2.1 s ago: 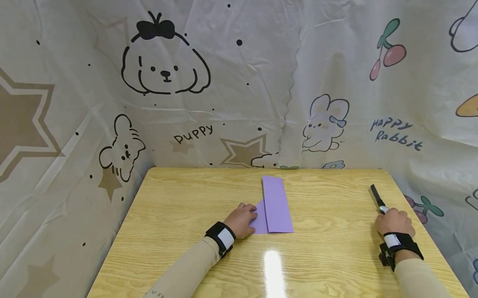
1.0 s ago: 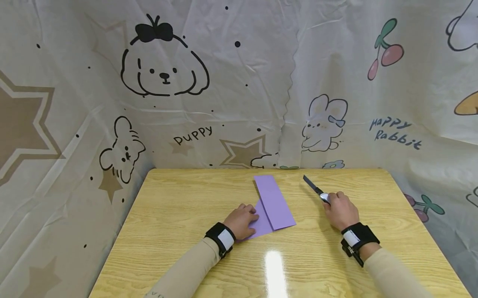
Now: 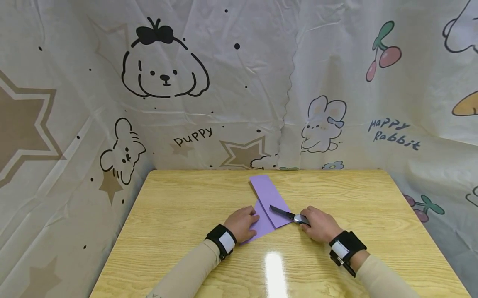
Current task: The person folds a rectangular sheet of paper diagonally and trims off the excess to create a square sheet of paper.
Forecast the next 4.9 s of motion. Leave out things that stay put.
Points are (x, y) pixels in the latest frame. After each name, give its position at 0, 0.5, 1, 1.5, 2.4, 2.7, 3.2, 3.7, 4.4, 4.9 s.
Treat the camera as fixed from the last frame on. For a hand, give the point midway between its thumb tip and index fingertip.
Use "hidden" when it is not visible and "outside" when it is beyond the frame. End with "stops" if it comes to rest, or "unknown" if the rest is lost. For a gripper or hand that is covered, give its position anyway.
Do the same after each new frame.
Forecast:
black and silver utility knife: (300, 219) (298, 232) (304, 231) (307, 230) (303, 228) (302, 228) (306, 228) stops
left hand: (252, 221) (252, 221) (252, 221) (267, 222) (261, 227) stops
right hand: (294, 218) (291, 231) (298, 231) (301, 229) (297, 228) (296, 228) (300, 228) stops

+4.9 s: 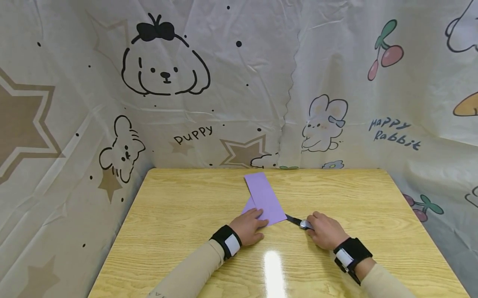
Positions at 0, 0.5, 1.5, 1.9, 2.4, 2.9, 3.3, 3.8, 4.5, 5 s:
black and silver utility knife: (305, 224) (301, 222) (299, 219) (302, 219) (304, 220) (296, 217) (300, 217) (297, 216) stops
right hand: (300, 225) (296, 222) (294, 219) (297, 219) (298, 219) (292, 216) (295, 216) (292, 215) stops

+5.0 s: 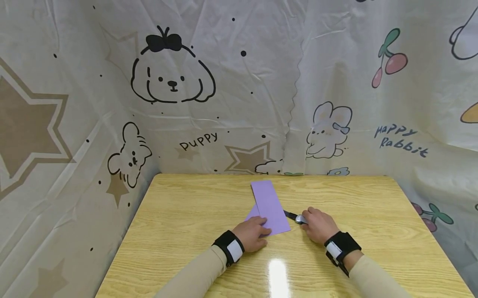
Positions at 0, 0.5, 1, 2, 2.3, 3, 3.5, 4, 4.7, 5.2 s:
black and silver utility knife: (301, 219) (300, 219) (302, 218) (299, 215) (302, 216) (295, 213) (300, 214) (302, 214) (294, 210) (300, 210)
right hand: (296, 219) (295, 218) (297, 218) (295, 215) (297, 216) (290, 212) (295, 214) (298, 214) (290, 210) (296, 211)

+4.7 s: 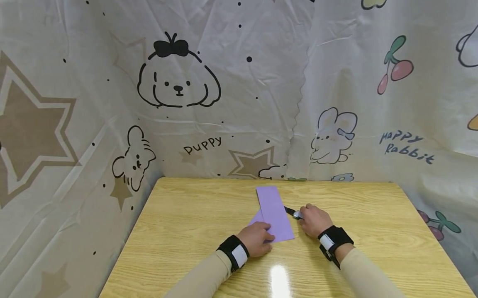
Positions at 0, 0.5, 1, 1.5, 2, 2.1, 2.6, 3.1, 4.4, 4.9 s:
black and silver utility knife: (298, 215) (304, 216) (304, 216) (295, 211) (298, 211) (299, 212) (306, 212) (303, 215) (297, 207) (294, 205)
left hand: (267, 239) (267, 229) (267, 227) (266, 232) (267, 232) (267, 232) (266, 231) (266, 226) (266, 231) (266, 225)

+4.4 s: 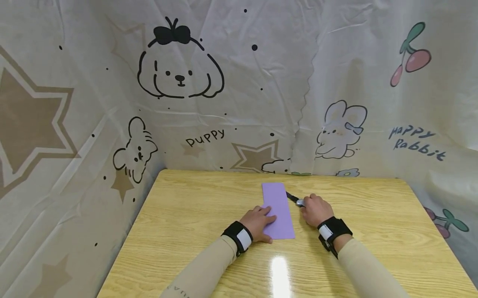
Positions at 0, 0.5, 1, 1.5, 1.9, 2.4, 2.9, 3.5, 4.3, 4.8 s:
purple paper sheet: (275, 214) (276, 213) (276, 212) (274, 211) (275, 210) (277, 211) (273, 225) stops
black and silver utility knife: (301, 203) (298, 201) (298, 200) (298, 199) (295, 196) (300, 199) (315, 200) (332, 209) (334, 214) (334, 214)
left hand: (268, 226) (268, 220) (269, 223) (268, 223) (269, 223) (269, 223) (269, 222) (268, 223) (260, 218) (258, 224)
right hand: (297, 205) (293, 203) (294, 203) (293, 201) (291, 199) (296, 201) (311, 204) (323, 212) (270, 210) (264, 217)

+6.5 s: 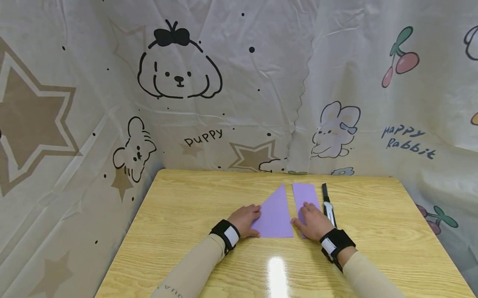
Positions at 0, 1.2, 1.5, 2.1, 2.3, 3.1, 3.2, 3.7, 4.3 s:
purple paper sheet: (276, 218) (276, 218) (272, 216) (272, 217) (272, 214) (275, 195) (275, 196) (272, 192) (263, 195)
left hand: (255, 221) (255, 222) (255, 221) (257, 216) (254, 203) (244, 191) (245, 192) (242, 192) (237, 193)
right hand: (290, 212) (273, 197) (273, 194) (274, 199) (276, 197) (279, 179) stops

